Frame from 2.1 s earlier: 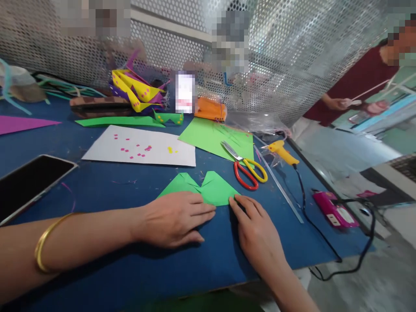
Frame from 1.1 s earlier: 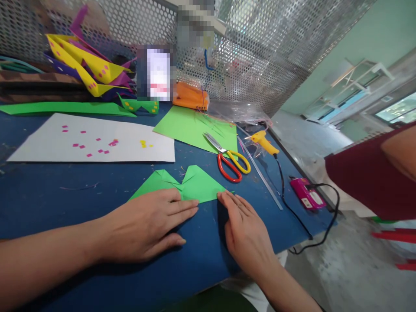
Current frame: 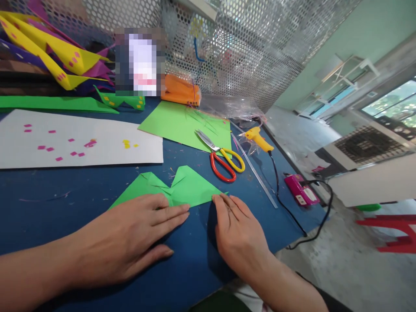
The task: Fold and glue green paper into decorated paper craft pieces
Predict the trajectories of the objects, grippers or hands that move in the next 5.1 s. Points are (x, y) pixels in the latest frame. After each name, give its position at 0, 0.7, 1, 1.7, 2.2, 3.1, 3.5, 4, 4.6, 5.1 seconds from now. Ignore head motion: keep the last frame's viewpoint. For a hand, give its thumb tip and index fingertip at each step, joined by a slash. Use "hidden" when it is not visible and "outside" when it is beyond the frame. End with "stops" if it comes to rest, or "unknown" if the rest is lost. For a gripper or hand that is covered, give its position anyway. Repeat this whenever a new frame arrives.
folded green paper with two peaks: (172, 192) (171, 193) (171, 192) (171, 193) (171, 192) (168, 203) (168, 204) (166, 207) (170, 197) (169, 194)
left hand: (172, 247)/(196, 216) (172, 246)/(198, 218) (173, 246)/(195, 219) (173, 247)/(194, 218) (172, 246)/(192, 218) (141, 289)/(156, 221) (104, 301)/(120, 232) (52, 297)/(67, 239) (161, 224)/(162, 222) (150, 230)/(174, 216)
right hand: (223, 217)/(216, 197) (226, 218)/(218, 195) (227, 214)/(228, 189) (214, 218)/(212, 196) (219, 214)/(225, 191) (190, 240)/(191, 207) (193, 238)/(191, 207) (197, 232)/(190, 207) (190, 213)/(190, 215) (195, 199)/(187, 199)

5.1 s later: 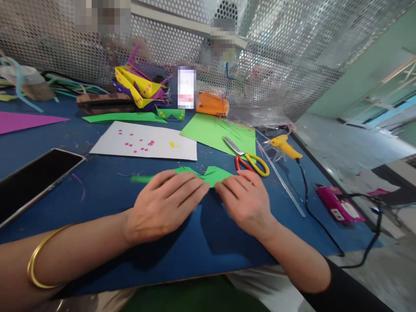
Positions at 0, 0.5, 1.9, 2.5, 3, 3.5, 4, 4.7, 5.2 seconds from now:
folded green paper with two peaks: (203, 179) (209, 174) (202, 203) (192, 167) (192, 169) (202, 160) (190, 170) (200, 212) (201, 210)
left hand: (192, 199)/(208, 194) (170, 153)/(176, 180) (172, 168)/(167, 178) (188, 165)/(191, 171) (191, 170)/(189, 176) (192, 172)/(185, 182) (187, 197)/(192, 200) (193, 225)/(192, 228) unknown
right hand: (222, 186)/(215, 187) (224, 175)/(227, 177) (227, 199)/(236, 207) (203, 165)/(207, 172) (202, 170)/(207, 177) (215, 163)/(218, 167) (227, 186)/(220, 188) (215, 229)/(206, 231) (217, 222)/(214, 232)

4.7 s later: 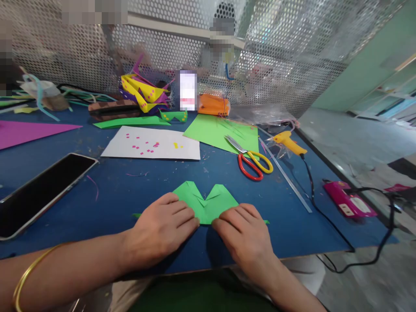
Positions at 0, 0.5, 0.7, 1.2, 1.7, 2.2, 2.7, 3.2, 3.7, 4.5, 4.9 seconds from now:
right hand: (219, 223)/(211, 226) (221, 217)/(219, 227) (220, 217)/(219, 225) (220, 218)/(221, 221) (220, 216)/(223, 218) (230, 215)/(232, 223) (230, 214)/(231, 218) (238, 214)/(238, 219) (239, 214)/(239, 213) (248, 214)/(250, 213) (258, 232)/(247, 218)

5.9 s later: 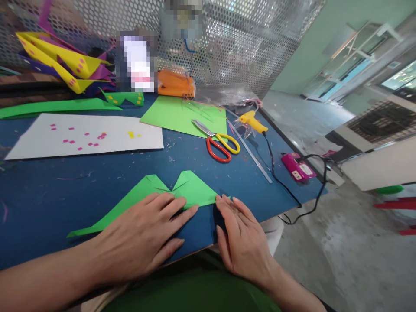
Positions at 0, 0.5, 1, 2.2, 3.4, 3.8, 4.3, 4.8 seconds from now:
folded green paper with two peaks: (172, 194) (171, 196) (170, 198) (171, 200) (169, 201) stops
left hand: (184, 235)/(197, 214) (183, 237)/(198, 214) (174, 222)/(180, 210) (148, 211)/(140, 224) (132, 215)/(126, 229) (132, 217)/(123, 228) (111, 219)/(101, 234) (113, 221)/(103, 233)
right hand: (221, 227)/(217, 203) (217, 225)/(217, 203) (199, 231)/(195, 209) (170, 242)/(165, 214) (153, 251)/(147, 218) (152, 254)/(142, 221) (154, 250)/(143, 221) (127, 272)/(126, 229)

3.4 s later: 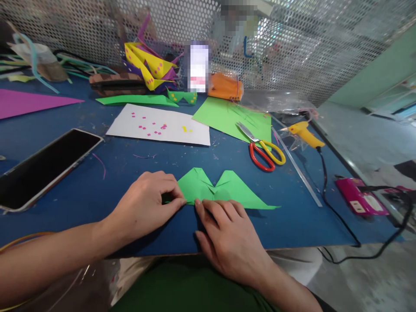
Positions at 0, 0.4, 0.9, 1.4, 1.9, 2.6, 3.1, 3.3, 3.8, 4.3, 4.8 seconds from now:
left hand: (182, 195)/(176, 206) (182, 197)/(174, 205) (167, 194)/(159, 204) (168, 196)/(160, 203) (158, 194)/(151, 202) (153, 194)/(149, 197) (176, 231)/(180, 206) (171, 227)/(174, 203) (150, 225)/(156, 196) (179, 234)/(186, 205) (197, 202)/(204, 190)
right hand: (198, 231)/(194, 201) (197, 234)/(190, 203) (198, 231)/(190, 203) (179, 242)/(178, 206) (181, 232)/(175, 204) (184, 231)/(176, 204) (184, 229)/(179, 206) (189, 226)/(181, 204) (188, 227)/(180, 204) (220, 227)/(212, 207) (240, 220)/(231, 205)

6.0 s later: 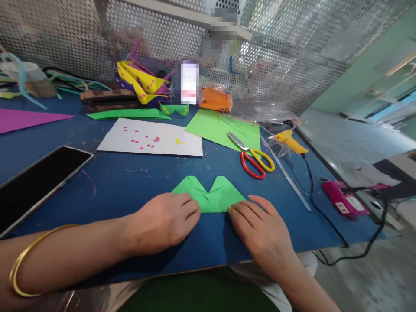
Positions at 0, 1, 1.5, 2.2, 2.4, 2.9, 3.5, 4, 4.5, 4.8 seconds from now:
left hand: (193, 213)/(193, 217) (200, 210)/(194, 216) (200, 209)/(195, 216) (200, 200)/(193, 208) (199, 199)/(190, 207) (203, 201)/(200, 206) (201, 213)/(202, 212) (203, 221)/(211, 212) (201, 221)/(210, 211) (213, 226)/(221, 212)
right hand: (237, 215)/(227, 212) (217, 207)/(213, 212) (215, 207)/(211, 211) (214, 203)/(214, 208) (214, 204)/(215, 207) (214, 202)/(216, 203) (221, 202)/(225, 205) (224, 200)/(227, 205) (230, 202)/(233, 205) (231, 200)/(234, 206)

